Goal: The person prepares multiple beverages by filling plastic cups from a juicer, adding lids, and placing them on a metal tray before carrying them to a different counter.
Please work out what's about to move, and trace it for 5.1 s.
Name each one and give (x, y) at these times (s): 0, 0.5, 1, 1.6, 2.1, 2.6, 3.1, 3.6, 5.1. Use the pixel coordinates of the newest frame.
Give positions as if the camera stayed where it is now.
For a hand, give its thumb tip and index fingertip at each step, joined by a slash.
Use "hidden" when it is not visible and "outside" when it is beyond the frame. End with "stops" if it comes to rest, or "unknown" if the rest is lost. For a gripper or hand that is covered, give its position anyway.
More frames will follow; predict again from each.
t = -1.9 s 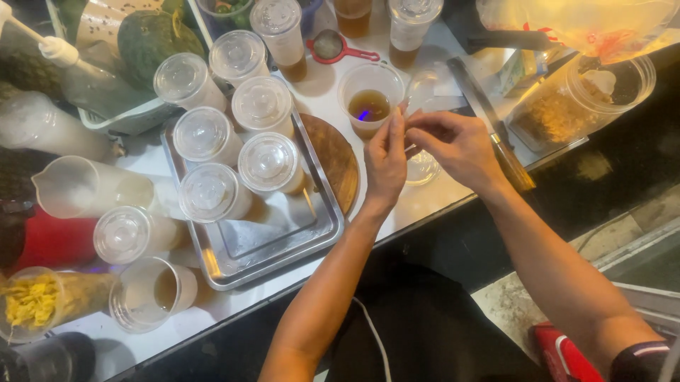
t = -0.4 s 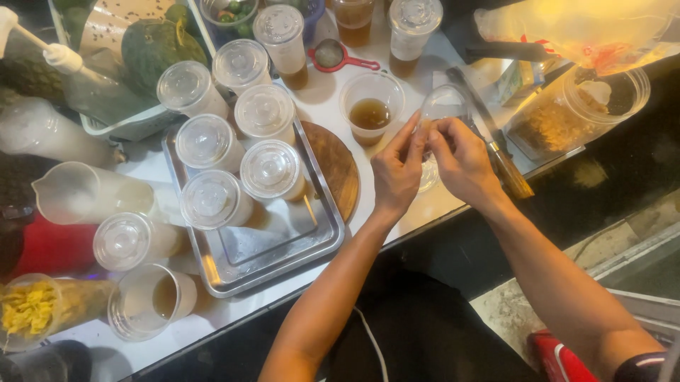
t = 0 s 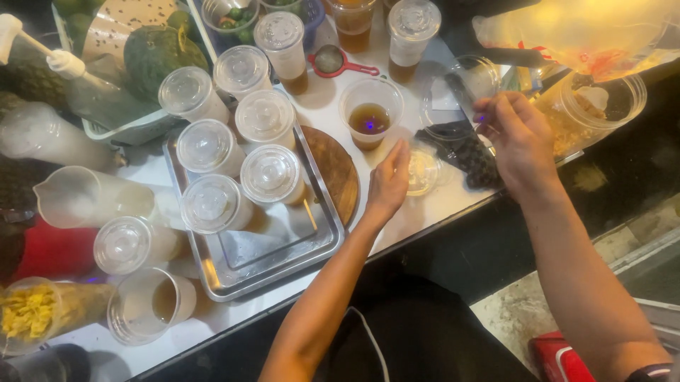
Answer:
wide clear plastic cup of tea: (371, 110) (371, 110) (371, 110) (373, 125) (379, 137) (381, 137) (360, 124) (387, 93) (469, 18)
wide clear plastic lid: (461, 93) (380, 124) (370, 129) (373, 116) (379, 129) (381, 128) (358, 113) (388, 82) outside
tall lidded cup of tea: (410, 38) (410, 38) (410, 38) (410, 38) (416, 60) (347, 85) (353, 66) stops
small red strainer: (335, 62) (335, 62) (335, 62) (335, 62) (335, 62) (335, 62) (335, 62) (335, 62) (367, 98)
left hand: (404, 148)/(403, 140) (395, 140)/(395, 126) (369, 166)/(345, 145) (401, 150)/(375, 130) (402, 154)/(359, 121) (408, 155)/(364, 122) (388, 156)/(357, 133) (368, 144)/(340, 102) (376, 143)/(364, 122)
right hand: (501, 100)/(490, 105) (395, 164)/(404, 93) (372, 154)/(373, 96) (362, 143)/(359, 104) (407, 76)/(431, 20) (347, 103)/(344, 51) (406, 84)/(404, 65) (368, 136)/(378, 109) (377, 105)/(384, 100)

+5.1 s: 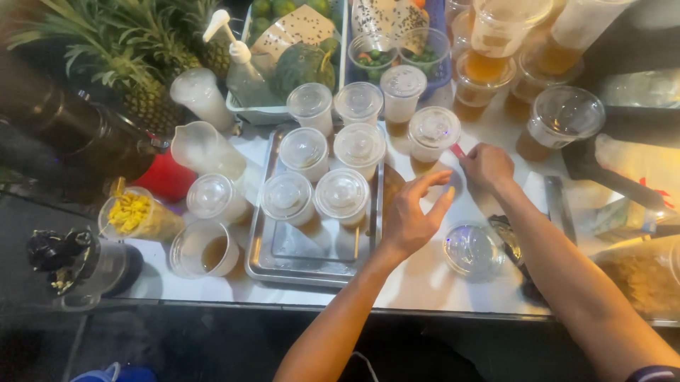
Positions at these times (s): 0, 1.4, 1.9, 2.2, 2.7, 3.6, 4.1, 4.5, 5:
wide clear plastic cup of tea: (205, 250) (205, 250) (205, 250) (205, 250) (205, 250) (205, 250) (228, 244) (221, 237) (223, 236)
wide clear plastic lid: hidden hidden (542, 242) (542, 242) (491, 196) (184, 243) (196, 251) (197, 241) (208, 237)
small red strainer: (458, 152) (403, 49) stops
left hand: (450, 194)/(448, 172) (449, 190)/(452, 176) (467, 193)/(465, 179) (468, 196)/(468, 183) (459, 192)/(450, 165) (268, 237)/(244, 234) (293, 228)/(238, 222) (288, 226)/(236, 224) (284, 227)/(239, 221)
right hand: (461, 161)/(470, 160) (429, 68)/(427, 58) (490, 125)/(515, 88) (526, 163)/(527, 153) (512, 167)/(518, 161) (270, 247)/(258, 158) (261, 276)/(238, 218) (238, 263)/(220, 204) (234, 246)/(222, 214)

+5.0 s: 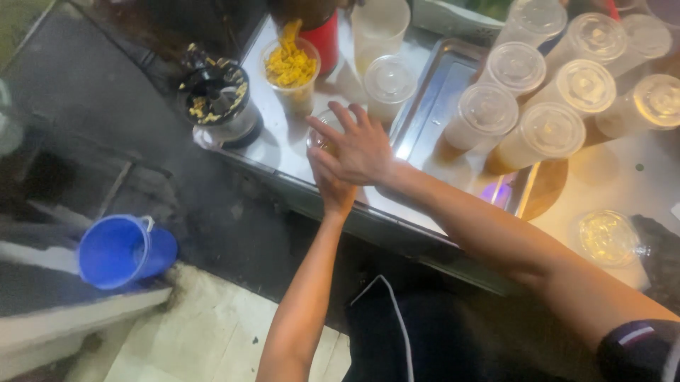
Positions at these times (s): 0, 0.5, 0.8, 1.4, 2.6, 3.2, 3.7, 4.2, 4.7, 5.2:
wide clear plastic cup of tea: (331, 138) (417, 112) (611, 152) (610, 196) outside stops
wide clear plastic lid: (333, 132) (564, 102) outside outside outside stops
tall lidded cup of tea: (645, 106) (645, 106) (645, 106) (645, 106) (645, 106) outside outside outside stops
tall lidded cup of tea: (641, 44) (641, 44) (641, 44) (641, 44) (641, 44) (641, 44) (641, 44) (641, 44) (641, 89) outside
left hand: (360, 154)/(319, 131) (461, 156)/(418, 85) (669, 223)/(650, 114) (671, 244)/(668, 159) (604, 230)/(593, 207) (595, 228)/(586, 208) (598, 220)/(586, 202) (594, 213)/(583, 198) (658, 240)/(657, 214) (652, 229)/(656, 209)
right hand: (313, 155)/(308, 118) (515, 94)/(508, 30) outside (579, 228)/(599, 201) (582, 187)/(605, 177) (657, 161)/outside outside outside (587, 97)/(634, 76) outside

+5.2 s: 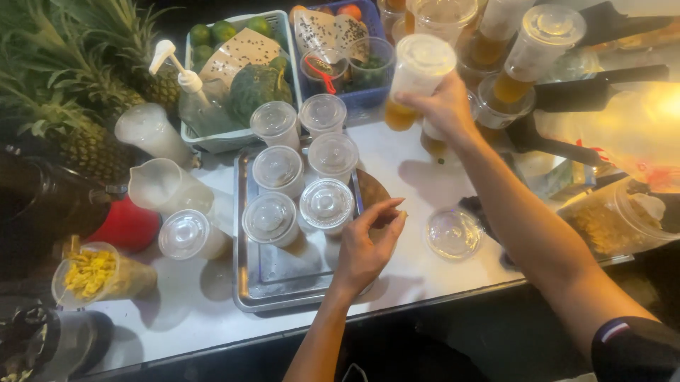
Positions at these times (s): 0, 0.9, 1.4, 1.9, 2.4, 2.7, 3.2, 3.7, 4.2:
tall lidded cup of tea: (416, 81) (492, 40) (461, 39) stops
rectangular metal tray: (297, 228) (297, 228) (322, 217) (315, 198) (324, 199) (337, 202) (337, 213) (332, 218) (351, 212)
tall lidded cup of tea: (328, 210) (328, 210) (328, 210) (332, 178) (349, 170) (363, 175) (362, 190) (357, 197) (376, 189)
tall lidded cup of tea: (274, 222) (274, 222) (274, 222) (288, 201) (304, 197) (316, 200) (315, 212) (308, 219) (332, 211)
tall lidded cup of tea: (334, 159) (334, 159) (334, 159) (323, 131) (338, 127) (355, 129) (356, 140) (353, 147) (379, 140)
tall lidded cup of tea: (279, 172) (279, 172) (279, 172) (279, 153) (294, 151) (309, 153) (309, 165) (304, 170) (333, 161)
tall lidded cup of tea: (276, 125) (276, 125) (276, 125) (263, 113) (275, 112) (294, 113) (294, 124) (292, 127) (326, 116)
tall lidded cup of tea: (324, 117) (324, 117) (324, 117) (304, 96) (316, 93) (338, 93) (338, 105) (337, 111) (370, 101)
round wooden cutting board: (373, 196) (373, 196) (373, 196) (373, 196) (373, 196) (401, 163) (399, 178) stops
left hand: (402, 220)/(401, 200) (253, 207)/(255, 198) (287, 244)/(274, 239) (283, 252)/(280, 241) (287, 258)/(275, 251) (285, 247)/(276, 246) (276, 250)/(277, 249) (264, 252)/(262, 251) (268, 205)/(279, 211)
right hand: (400, 96)/(415, 63) (478, 97)/(512, 58) (395, 194)/(398, 185) (387, 183)/(396, 168) (381, 194)/(380, 174) (388, 158)/(395, 142) (387, 178)/(393, 167) (390, 194)/(389, 180) (404, 186)/(399, 189)

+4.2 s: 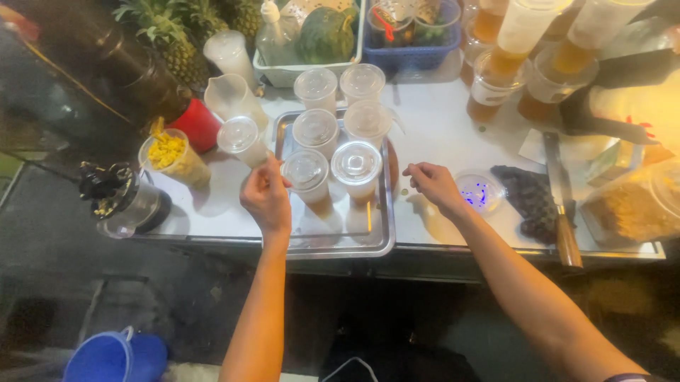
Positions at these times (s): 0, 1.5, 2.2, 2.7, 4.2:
large knife with wooden handle: (560, 199) (558, 138) (535, 115) (439, 160) (477, 186)
dark checked cloth: (530, 202) (530, 202) (521, 172) (608, 208) (608, 208)
tall lidded cup of tea: (357, 171) (357, 171) (357, 171) (357, 171) (673, 112)
tall lidded cup of tea: (308, 177) (308, 177) (308, 177) (308, 177) (397, 173)
left hand: (272, 160)/(283, 168) (509, 142)/(489, 121) (505, 196)/(509, 153) (459, 182)/(458, 158) (449, 183)/(450, 114)
right hand: (409, 169)/(405, 172) (554, 197)/(567, 174) (530, 175)/(540, 150) (449, 200)/(458, 184) (588, 135)/(631, 124)

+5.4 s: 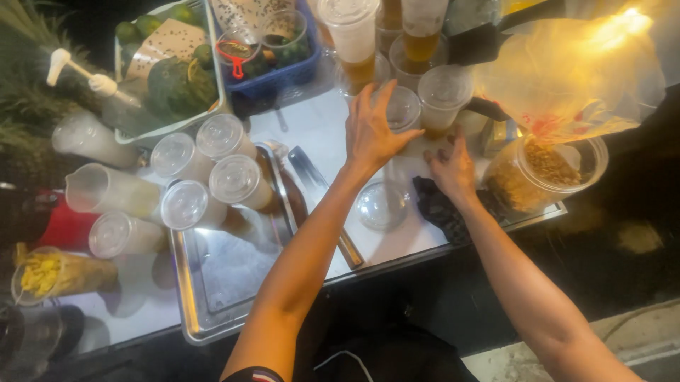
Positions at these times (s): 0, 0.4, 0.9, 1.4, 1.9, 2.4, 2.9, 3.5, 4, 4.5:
tall lidded cup of tea: (399, 115) (493, 89) (493, 89) (493, 89) (493, 89) (493, 89) (493, 89) (493, 89) hidden hidden
tall lidded cup of tea: (242, 183) (242, 183) (164, 221) (424, 78) outside outside outside outside hidden hidden
tall lidded cup of tea: (194, 207) (194, 207) (147, 225) (220, 172) (478, 6) outside outside outside hidden hidden
left hand: (418, 132)/(390, 80) (249, 161)/(238, 143) (245, 206)/(179, 161) (268, 177)/(227, 129) (478, 62)/outside outside outside outside outside unknown
right hand: (426, 152)/(457, 122) (356, 183)/(364, 150) (275, 196)/(289, 162) (469, 92)/(525, 51) outside (613, 16)/outside (678, 51)/outside outside outside unknown

